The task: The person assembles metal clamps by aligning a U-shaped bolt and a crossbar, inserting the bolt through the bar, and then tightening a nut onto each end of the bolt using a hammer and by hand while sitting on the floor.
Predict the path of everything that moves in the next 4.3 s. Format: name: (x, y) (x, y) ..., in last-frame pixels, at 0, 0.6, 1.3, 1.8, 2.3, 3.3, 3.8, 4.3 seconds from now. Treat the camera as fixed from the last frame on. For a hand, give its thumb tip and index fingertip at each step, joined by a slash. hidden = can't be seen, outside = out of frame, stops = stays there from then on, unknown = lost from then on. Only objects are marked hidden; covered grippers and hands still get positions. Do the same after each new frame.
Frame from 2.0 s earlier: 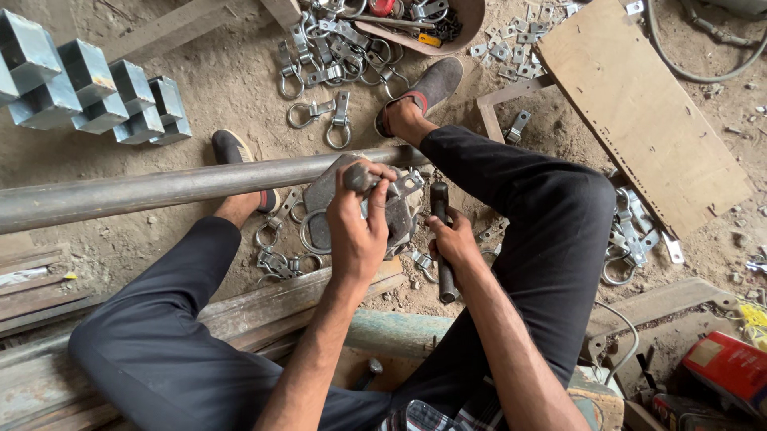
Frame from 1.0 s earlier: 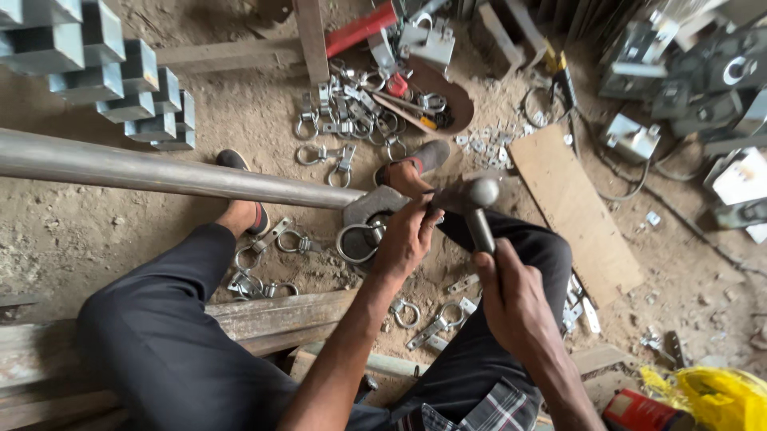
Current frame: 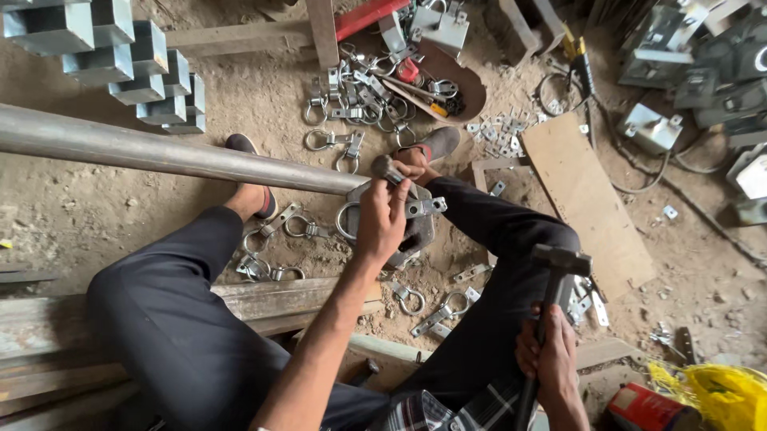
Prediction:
steel hammer: (551, 305) (546, 295) (511, 266) (522, 220) (537, 305) (724, 224) (526, 271) (538, 302)
steel punch: (391, 174) (407, 178) (425, 183) (434, 175) (388, 158) (417, 185) (404, 174) (402, 169)
metal ring clamp with flat bar: (389, 213) (392, 206) (381, 215) (381, 215) (384, 212) (374, 217) (374, 217) (386, 207)
left hand: (407, 179)/(412, 174) (421, 182)/(422, 182) (430, 190)/(428, 187) (434, 185)/(432, 183) (405, 169)/(406, 167) (424, 193)/(421, 186) (410, 175)/(413, 170) (416, 176)/(414, 174)
right hand: (556, 306)/(530, 308) (554, 296)/(526, 299) (515, 272)/(503, 286) (519, 226)/(507, 248) (544, 302)/(521, 318) (623, 245)/(604, 256) (531, 274)/(509, 292) (543, 306)/(516, 315)

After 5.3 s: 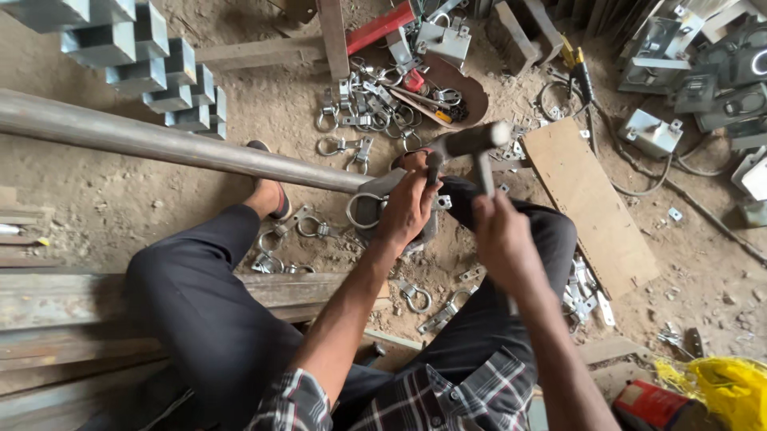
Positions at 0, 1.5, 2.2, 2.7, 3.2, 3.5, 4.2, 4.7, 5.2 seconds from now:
steel hammer: (485, 189) (513, 245) (498, 290) (503, 299) (505, 296) (503, 293) stops
steel punch: (433, 170) (430, 198) (411, 171) (380, 160) (395, 177) (396, 183) (414, 175) (386, 185) (392, 186)
metal ring clamp with flat bar: (394, 207) (394, 207) (394, 207) (390, 196) (389, 191) (385, 192) (381, 198) (388, 194) (389, 194)
left hand: (439, 185)/(433, 175) (433, 197)/(435, 188) (422, 180)/(421, 172) (398, 168)/(401, 166) (410, 181)/(411, 179) (410, 187)/(412, 185) (422, 185)/(417, 177) (404, 187)/(407, 185) (409, 187)/(411, 186)
right hand: (490, 202)/(492, 208) (514, 257)/(505, 268) (501, 293)/(486, 309) (509, 298)/(486, 304) (508, 290)/(485, 290) (507, 288)/(484, 290) (510, 292)/(487, 297) (506, 284)/(485, 292) (510, 285)/(487, 289)

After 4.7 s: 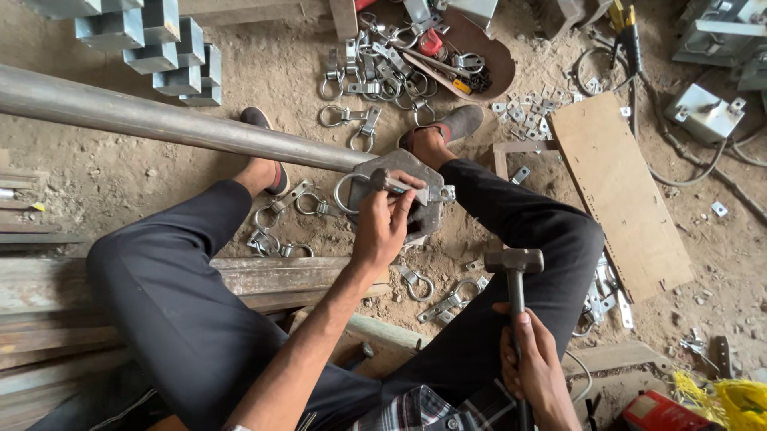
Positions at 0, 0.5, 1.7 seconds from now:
steel hammer: (518, 311) (519, 309) (484, 241)
steel punch: (391, 183) (398, 185) (443, 186)
left hand: (410, 188)/(415, 184) (417, 188)/(419, 185) (448, 198)/(449, 180)
right hand: (521, 306)/(496, 309) (526, 308)/(499, 305) (482, 266)/(484, 269)

